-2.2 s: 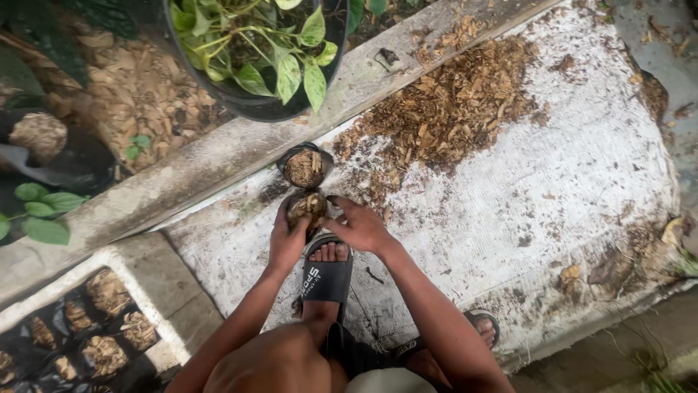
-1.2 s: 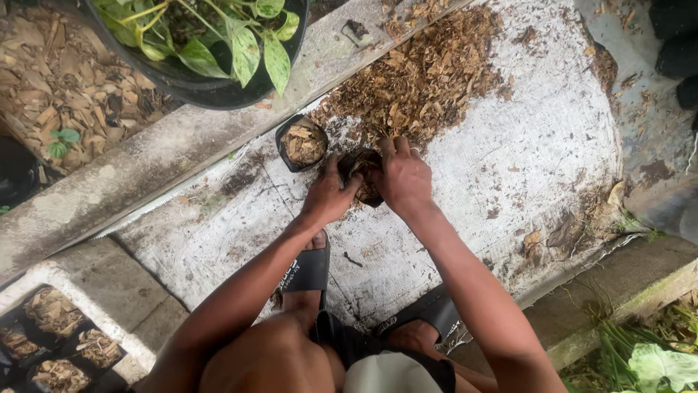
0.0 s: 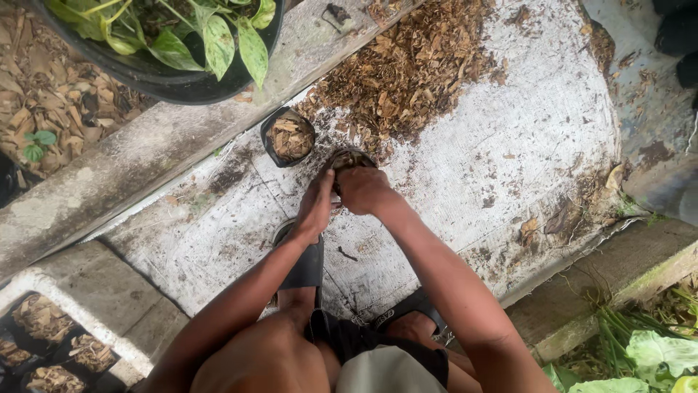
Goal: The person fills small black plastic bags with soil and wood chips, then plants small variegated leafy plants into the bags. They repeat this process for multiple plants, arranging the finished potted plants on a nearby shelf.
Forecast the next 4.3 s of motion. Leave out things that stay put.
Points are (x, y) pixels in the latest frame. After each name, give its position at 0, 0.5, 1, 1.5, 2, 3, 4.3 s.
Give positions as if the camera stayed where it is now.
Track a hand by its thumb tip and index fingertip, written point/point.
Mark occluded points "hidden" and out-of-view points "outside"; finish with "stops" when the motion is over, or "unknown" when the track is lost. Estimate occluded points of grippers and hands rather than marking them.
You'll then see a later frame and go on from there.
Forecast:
variegated leafy plant cutting: (234, 39) (234, 39) (234, 39) outside (333, 132) (336, 173) (335, 181)
left hand: (330, 170)/(332, 167) (320, 174)/(317, 173) (196, 40)/outside outside (373, 163)/(371, 151) (366, 172)/(359, 164) (344, 191)/(342, 184)
right hand: (347, 194)/(352, 191) (355, 189)/(359, 188) (373, 159)/(357, 150) (408, 145)/(394, 124) (422, 134)/(409, 109) (386, 169)/(381, 164) (414, 146)/(403, 123)

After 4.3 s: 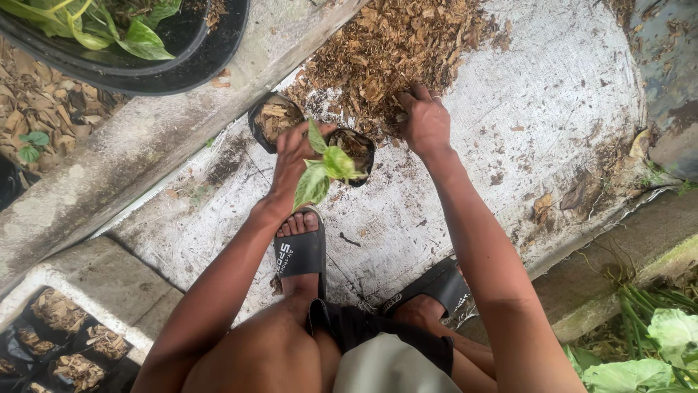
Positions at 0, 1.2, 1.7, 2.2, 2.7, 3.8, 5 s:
variegated leafy plant cutting: (326, 166) (348, 160) (351, 182) (353, 178) (352, 177) (343, 153) (355, 154)
left hand: (337, 175)/(334, 168) (344, 165)/(347, 155) (353, 186)/(346, 166) (308, 180)/(330, 177) (313, 183)/(322, 186) (347, 170)/(344, 156) (334, 165)/(343, 157)
right hand: (411, 121)/(399, 97) (365, 203)/(369, 174) (389, 143)/(427, 96) (380, 119)/(369, 105) (357, 150)/(339, 145) (375, 120)/(374, 105) (347, 193)/(351, 188)

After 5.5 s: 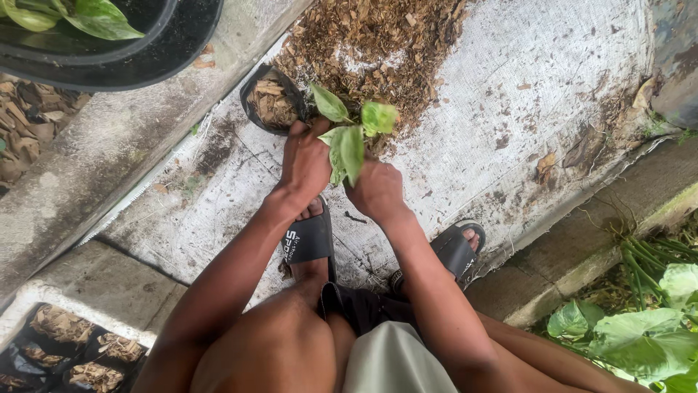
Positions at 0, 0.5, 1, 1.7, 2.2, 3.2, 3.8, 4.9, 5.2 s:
variegated leafy plant cutting: (351, 129) (343, 134) (348, 136) (348, 133) (347, 136) (331, 125) (351, 120) (358, 121) (346, 127)
left hand: (322, 144)/(339, 135) (330, 145)/(342, 137) (349, 165)/(347, 131) (343, 156)/(343, 126) (342, 153)/(339, 127) (338, 154)/(336, 146) (350, 137)/(348, 123) (379, 150)/(351, 111) (378, 145)/(357, 120)
right hand: (349, 176)/(351, 152) (348, 181)/(356, 177) (375, 161)/(384, 144) (359, 173)/(357, 159) (352, 175)/(353, 171) (362, 176)/(359, 159) (365, 138)/(373, 121) (374, 117)/(374, 93) (368, 117)/(365, 98)

